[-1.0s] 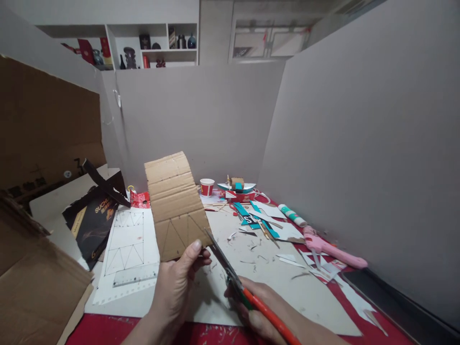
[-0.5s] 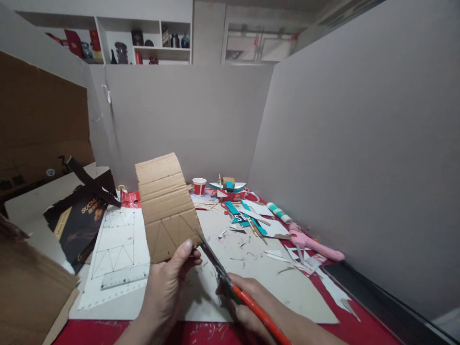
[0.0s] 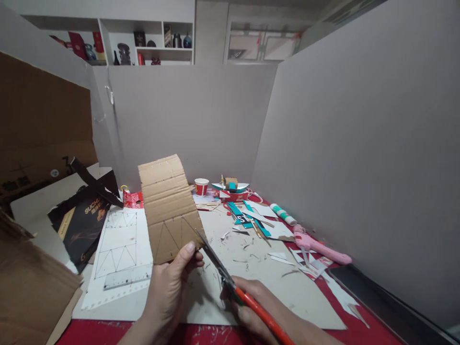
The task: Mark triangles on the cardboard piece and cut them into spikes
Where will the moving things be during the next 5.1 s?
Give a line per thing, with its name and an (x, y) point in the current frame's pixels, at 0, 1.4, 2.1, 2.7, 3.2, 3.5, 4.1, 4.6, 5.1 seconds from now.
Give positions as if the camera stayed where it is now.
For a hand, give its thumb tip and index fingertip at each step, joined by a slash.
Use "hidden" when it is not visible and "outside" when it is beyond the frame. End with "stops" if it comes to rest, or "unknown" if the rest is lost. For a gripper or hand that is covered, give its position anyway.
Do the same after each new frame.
right hand: (235, 309)/(233, 313) (235, 307)/(232, 314) (234, 304)/(236, 320) (237, 302)/(241, 317) (232, 302)/(240, 321) (233, 304)/(239, 319) (236, 308)/(235, 315) (234, 306)/(242, 317) (234, 307)/(242, 317)

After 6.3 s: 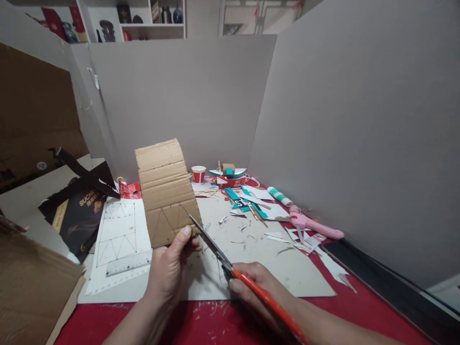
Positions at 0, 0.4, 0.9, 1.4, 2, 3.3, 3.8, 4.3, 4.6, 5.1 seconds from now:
brown cardboard piece marked with triangles: (167, 193) (167, 192) (167, 191) (166, 192) (169, 196) (174, 201) (178, 205) (179, 206) (178, 205) (168, 199)
left hand: (191, 227)/(190, 228) (193, 229)/(198, 238) (162, 211)/(164, 200) (177, 219)/(170, 198) (183, 221)/(176, 199) (186, 223)/(183, 203) (191, 226)/(186, 206) (188, 227)/(187, 206) (188, 229)/(185, 206) (180, 220)/(171, 201)
right hand: (227, 286)/(246, 297) (233, 279)/(242, 294) (231, 279)/(247, 295) (229, 283)/(245, 298) (233, 281)/(245, 295) (234, 285)/(248, 298) (233, 281)/(244, 298) (234, 285)/(249, 301) (234, 288)/(249, 302) (243, 285)/(239, 299)

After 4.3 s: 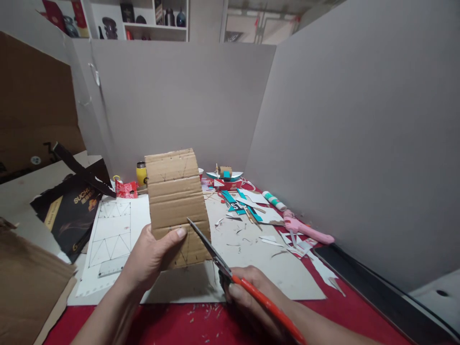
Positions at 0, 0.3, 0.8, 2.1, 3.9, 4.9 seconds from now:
brown cardboard piece marked with triangles: (177, 206) (177, 205) (166, 199) (146, 202) (152, 208) (152, 214)
left hand: (186, 228)/(185, 207) (186, 230)/(183, 206) (178, 220)/(169, 201) (180, 221)/(174, 212) (181, 227)/(171, 211) (174, 222)/(162, 209)
right hand: (230, 287)/(244, 303) (230, 290)/(243, 305) (239, 287)/(234, 301) (228, 295)/(226, 300) (223, 289)/(233, 305) (223, 292)/(234, 304)

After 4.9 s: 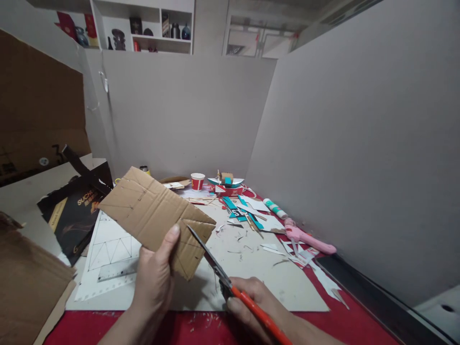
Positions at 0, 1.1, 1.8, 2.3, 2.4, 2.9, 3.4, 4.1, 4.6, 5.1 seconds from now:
brown cardboard piece marked with triangles: (156, 218) (164, 221) (169, 224) (168, 222) (167, 222) (155, 213) (143, 203) (189, 227) stops
scissors with orange and green handles: (225, 281) (227, 279) (224, 278) (224, 277) (225, 277) (223, 281) (240, 275) (276, 242) (275, 247) (272, 248)
left hand: (177, 226)/(165, 213) (179, 227)/(164, 213) (183, 230)/(167, 215) (183, 229)/(166, 214) (184, 227)/(167, 214) (172, 220)/(157, 205) (159, 211)/(148, 197) (206, 240)/(187, 219) (199, 242)/(189, 222) (196, 244)/(191, 223)
right hand: (226, 300)/(237, 313) (230, 300)/(237, 315) (226, 298)/(228, 312) (224, 307)/(231, 311) (225, 305)/(231, 311) (227, 314)/(235, 312) (242, 302)/(236, 298) (238, 265)/(243, 254) (241, 270)/(247, 257) (244, 271)/(254, 261)

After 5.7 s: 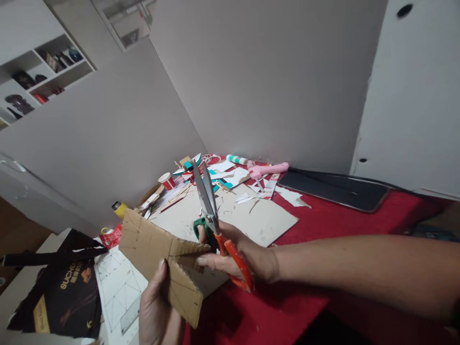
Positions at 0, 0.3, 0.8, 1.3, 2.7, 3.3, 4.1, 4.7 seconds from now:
brown cardboard piece marked with triangles: (159, 257) (160, 259) (167, 258) (87, 278) (105, 273) (116, 270) (117, 272) (115, 274)
scissors with orange and green handles: (215, 228) (215, 231) (212, 222) (203, 217) (206, 270) stops
small triangular cardboard scrap: (195, 264) (195, 266) (200, 266) (199, 243) (201, 248) stops
left hand: (173, 264)/(170, 250) (172, 270)/(169, 254) (177, 261)/(172, 242) (106, 281)/(94, 272) (119, 271)/(110, 261) (126, 269)/(119, 257) (132, 268)/(121, 260) (135, 269)/(125, 259)
right hand: (201, 265)/(207, 248) (203, 267)/(209, 250) (198, 270)/(203, 249) (196, 248)/(206, 236) (211, 292)/(223, 282) (208, 294)/(222, 283) (210, 302)/(223, 284) (210, 301)/(224, 285)

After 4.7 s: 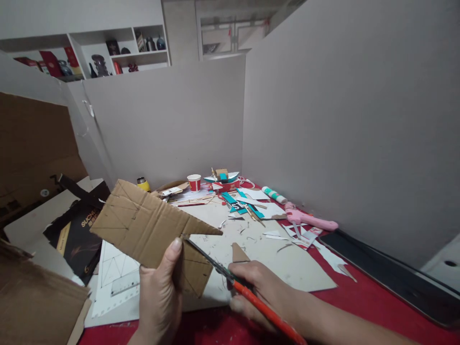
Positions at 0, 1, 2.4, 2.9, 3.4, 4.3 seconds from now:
brown cardboard piece marked with triangles: (149, 231) (150, 232) (163, 238) (195, 242) (201, 245) (211, 252)
scissors with orange and green handles: (229, 275) (230, 277) (227, 268) (234, 220) (248, 216) (257, 220)
left hand: (174, 237)/(157, 223) (174, 238)/(154, 223) (173, 245)/(171, 234) (206, 250)/(198, 236) (213, 251)/(209, 237) (217, 255)/(213, 241)
right hand: (227, 305)/(244, 298) (227, 300)/(246, 300) (228, 293)/(244, 279) (223, 271)/(225, 254) (231, 262)/(230, 248) (231, 261)/(231, 250)

